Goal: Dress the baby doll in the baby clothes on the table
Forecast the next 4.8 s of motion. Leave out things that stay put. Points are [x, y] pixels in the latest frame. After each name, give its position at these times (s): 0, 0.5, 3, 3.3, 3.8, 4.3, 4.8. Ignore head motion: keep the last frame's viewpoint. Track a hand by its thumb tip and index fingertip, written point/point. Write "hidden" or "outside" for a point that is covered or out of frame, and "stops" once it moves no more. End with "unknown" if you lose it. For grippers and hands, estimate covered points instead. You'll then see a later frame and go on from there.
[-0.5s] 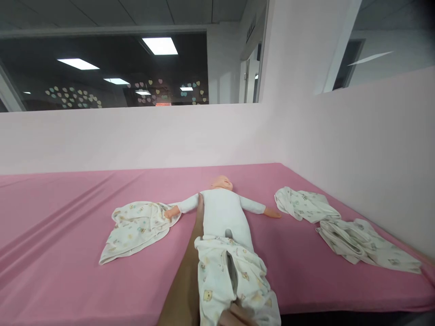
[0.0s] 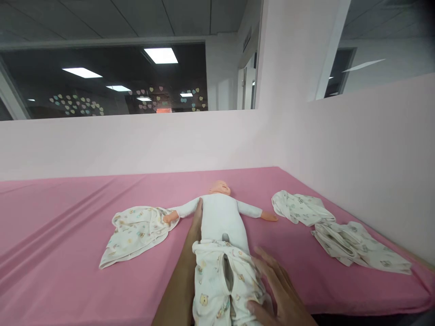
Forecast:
bear-print baby pants: [228, 283] [230, 289] hidden [242, 273] [218, 206] [230, 198] [240, 211]
right hand: [255, 298]/[252, 259] outside/[256, 262] unknown

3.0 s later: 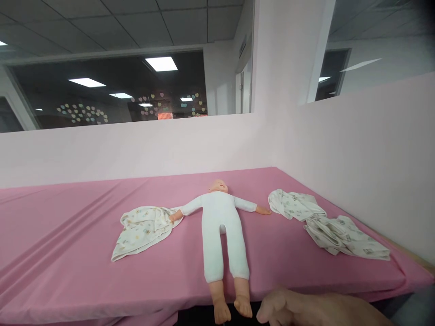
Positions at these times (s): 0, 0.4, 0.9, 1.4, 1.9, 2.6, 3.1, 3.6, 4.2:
bear-print baby pants: hidden [224, 241] [210, 198] [221, 193] [227, 202] [213, 218] [212, 247] [181, 287] [169, 279]

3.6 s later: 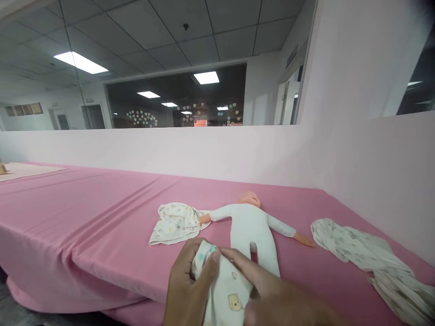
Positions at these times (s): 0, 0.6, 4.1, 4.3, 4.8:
bear-print baby pants: [223, 288] [198, 275] hidden [173, 217] [173, 217]
white baby shirt with green print: [353, 244] [353, 244] [353, 244] [353, 244] [340, 213]
white baby pants with green print: [404, 294] [404, 294] [434, 284] outside outside
left hand: [219, 249]/[216, 248] [195, 259]/[190, 240] unknown

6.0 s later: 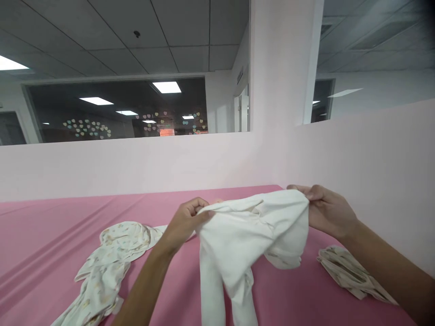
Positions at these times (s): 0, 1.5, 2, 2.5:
white baby shirt with green print: [251, 235] [224, 323] outside [185, 293]
left hand: [216, 210]/[210, 215] [148, 311]/[150, 316] unknown

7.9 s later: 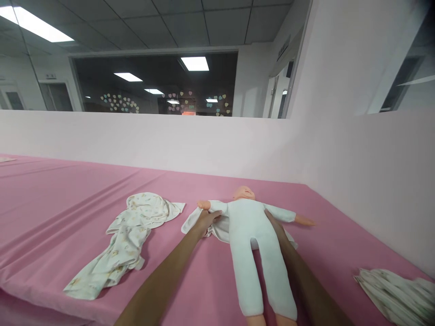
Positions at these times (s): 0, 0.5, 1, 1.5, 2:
white baby shirt with green print: [217, 226] [217, 227] [213, 230] [209, 223] [215, 226]
left hand: [223, 211]/[219, 209] [207, 214]/[206, 211] [201, 209]/[198, 211] [203, 191]/[200, 194] [216, 198]/[219, 195]

